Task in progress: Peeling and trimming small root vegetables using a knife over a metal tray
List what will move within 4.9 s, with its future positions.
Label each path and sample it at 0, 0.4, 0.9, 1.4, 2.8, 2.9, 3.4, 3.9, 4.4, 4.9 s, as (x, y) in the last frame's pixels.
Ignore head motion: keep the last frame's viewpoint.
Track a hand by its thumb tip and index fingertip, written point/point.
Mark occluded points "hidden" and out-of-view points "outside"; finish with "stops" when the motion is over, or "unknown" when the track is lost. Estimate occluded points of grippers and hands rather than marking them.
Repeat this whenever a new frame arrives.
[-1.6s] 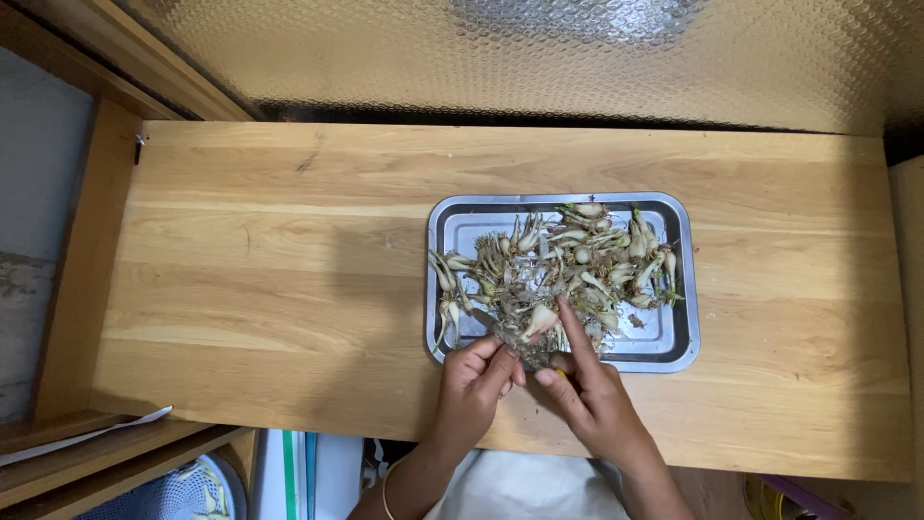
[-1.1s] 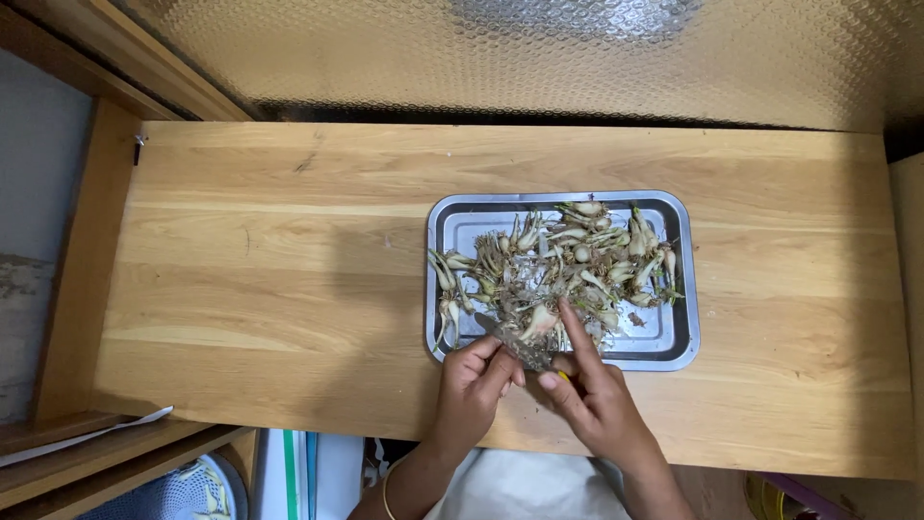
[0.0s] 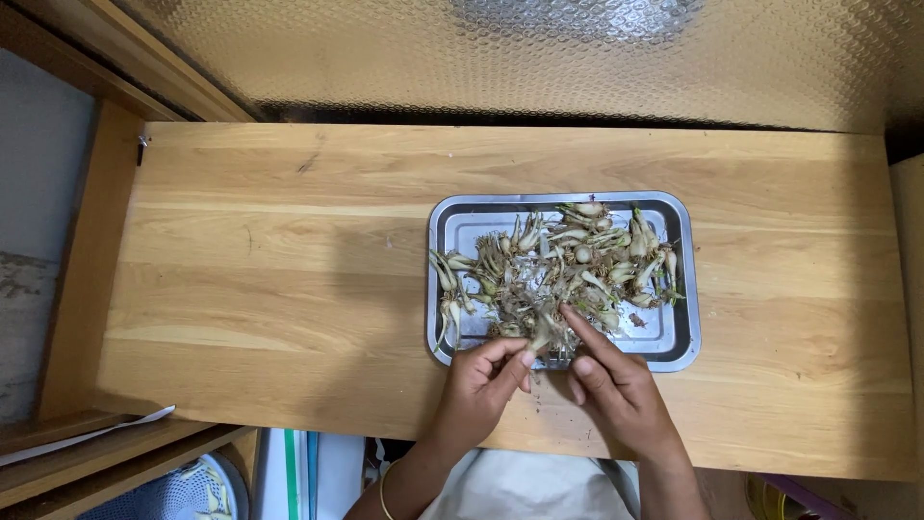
yellow-handled knife: (563, 351) (545, 377) (567, 362) (562, 358) (541, 366) (553, 353) (574, 338) (574, 335) (573, 329) (574, 326)
left hand: (530, 356)/(543, 348) (525, 356)/(542, 358) (521, 352)/(535, 346) (523, 354)/(536, 339) (525, 359)/(539, 360) (520, 355)/(539, 350) (520, 353)/(534, 347) (520, 354)/(535, 355) (514, 352)/(522, 336) (519, 356)/(530, 341)
right hand: (578, 364)/(568, 310) (551, 393)/(550, 327) (582, 381)/(587, 320) (573, 376)/(585, 306) (550, 385)/(568, 302) (567, 373)/(569, 309) (581, 360)/(571, 313) (586, 361)/(576, 311) stops

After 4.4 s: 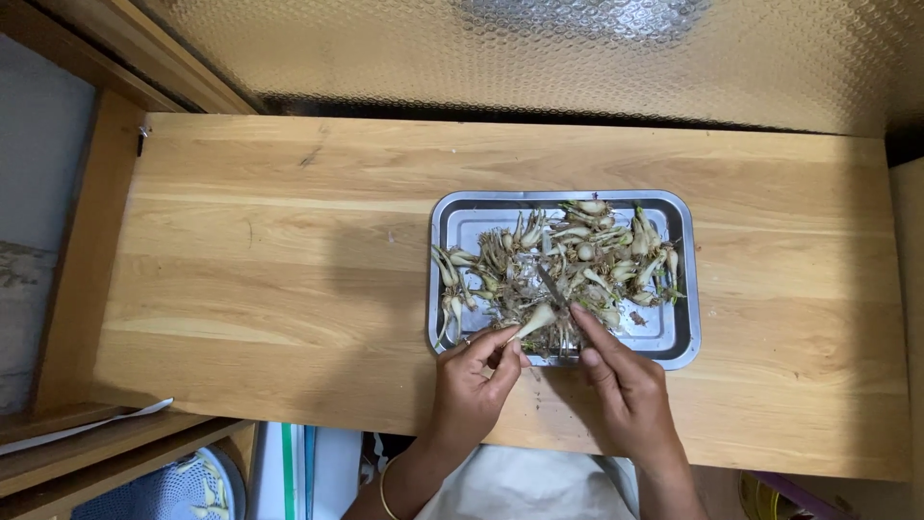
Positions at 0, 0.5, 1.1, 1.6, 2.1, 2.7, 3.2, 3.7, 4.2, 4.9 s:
yellow-handled knife: (575, 325) (576, 322) (555, 354) (568, 318) (632, 321) (600, 332) (564, 347) (551, 357) (555, 356) (544, 365)
right hand: (586, 357)/(582, 311) (586, 352)/(582, 311) (569, 369)/(578, 299) (577, 348)/(572, 309) (639, 317)/(619, 286) (600, 349)/(600, 295) (573, 372)/(572, 306) (567, 376)/(571, 306) (568, 375)/(569, 304) (554, 388)/(549, 329)

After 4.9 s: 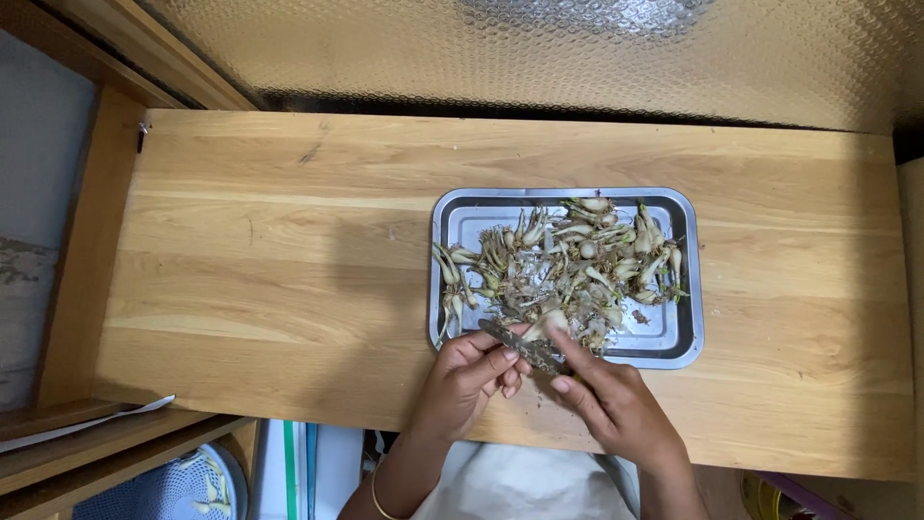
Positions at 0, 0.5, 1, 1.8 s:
yellow-handled knife: (549, 363) (541, 369) (563, 343) (555, 328)
pale shallot bulb with stem: (547, 325) (546, 328) (528, 309) (533, 322)
left hand: (513, 355)/(529, 326) (512, 352)/(524, 331) (496, 338)/(507, 315) (512, 349)/(531, 335)
right hand: (559, 386)/(553, 326) (563, 387)/(540, 351) (598, 376)/(581, 339) (574, 360)/(567, 331)

